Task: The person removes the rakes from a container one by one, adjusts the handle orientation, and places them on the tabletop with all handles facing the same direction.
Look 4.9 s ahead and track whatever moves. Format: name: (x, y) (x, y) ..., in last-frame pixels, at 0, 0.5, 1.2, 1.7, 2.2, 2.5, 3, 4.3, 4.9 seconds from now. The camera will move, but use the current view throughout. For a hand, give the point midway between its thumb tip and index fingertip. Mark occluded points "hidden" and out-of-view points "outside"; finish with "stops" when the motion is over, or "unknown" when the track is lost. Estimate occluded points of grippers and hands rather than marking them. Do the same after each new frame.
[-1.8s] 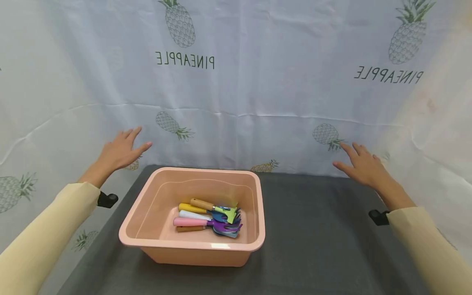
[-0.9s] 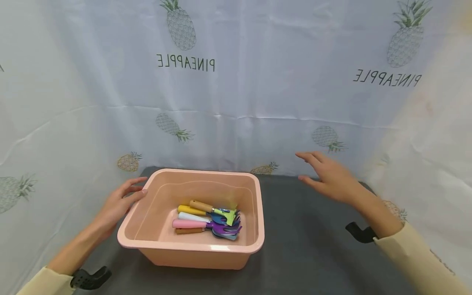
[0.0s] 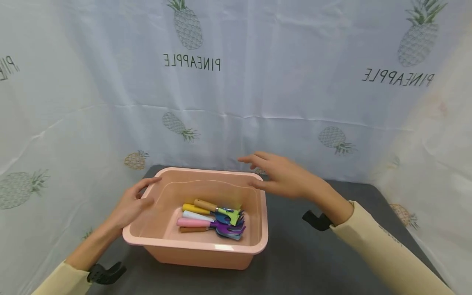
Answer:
small green rake with wooden handle: (218, 209) (218, 209) (218, 209) (219, 209) (219, 209) (218, 209) (217, 209) (201, 191) (229, 171)
right hand: (240, 174) (204, 189) (204, 207) (203, 211) (203, 211) (200, 209) (196, 204) (185, 192) (214, 169)

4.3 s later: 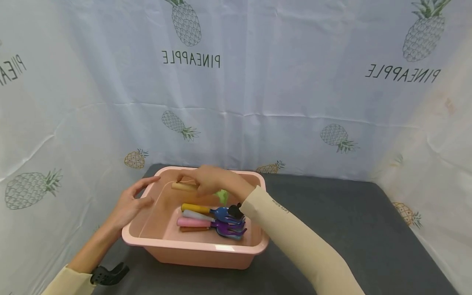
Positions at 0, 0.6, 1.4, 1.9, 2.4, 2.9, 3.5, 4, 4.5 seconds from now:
small green rake with wooden handle: (201, 191) (229, 170) (289, 172) (297, 190) (293, 198) (296, 200) stops
right hand: (184, 192) (214, 169) (277, 168) (287, 190) (286, 198) (288, 199) (289, 202) (288, 196) (283, 181)

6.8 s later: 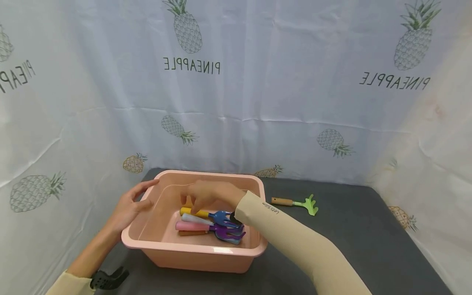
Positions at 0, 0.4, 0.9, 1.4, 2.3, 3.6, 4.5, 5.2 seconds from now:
purple rake with pink handle: (210, 228) (210, 228) (210, 228) (210, 227) (209, 223) (200, 210) (201, 203) (199, 193)
right hand: (184, 214) (188, 217) (191, 223) (194, 227) (193, 230) (187, 212) (188, 201) (185, 188)

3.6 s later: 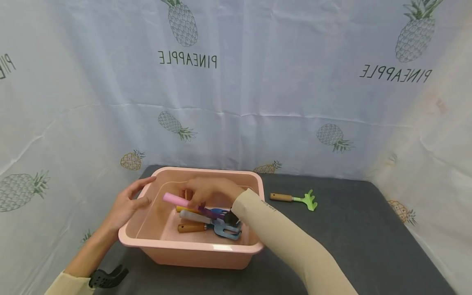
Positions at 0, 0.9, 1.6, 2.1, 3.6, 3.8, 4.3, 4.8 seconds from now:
purple rake with pink handle: (198, 208) (198, 201) (196, 191) (214, 170) (307, 203) (309, 210) (306, 218) (306, 220)
right hand: (185, 210) (185, 199) (182, 186) (201, 166) (292, 199) (294, 208) (293, 218) (292, 221)

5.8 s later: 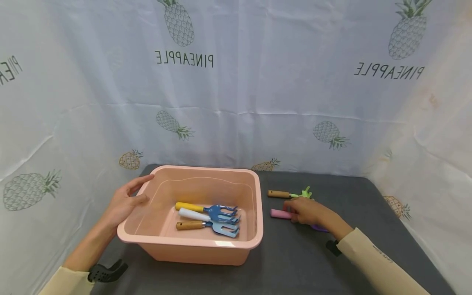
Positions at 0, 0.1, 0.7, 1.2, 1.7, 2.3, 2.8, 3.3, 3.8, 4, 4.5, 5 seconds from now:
right hand: (289, 219) (289, 219) (289, 216) (290, 197) (275, 177) (235, 170) (194, 184) (179, 204) (183, 206) stops

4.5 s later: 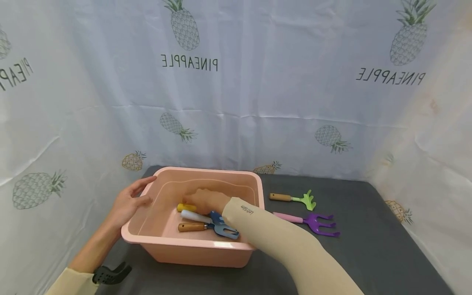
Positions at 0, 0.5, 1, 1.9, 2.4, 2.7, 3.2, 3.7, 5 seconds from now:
blue rake with yellow handle: (207, 211) (208, 212) (207, 211) (202, 204) (201, 199) (202, 192) (216, 182) (249, 176) (317, 210)
right hand: (188, 210) (187, 209) (184, 210) (177, 206) (178, 196) (181, 189) (193, 176) (224, 170) (298, 203)

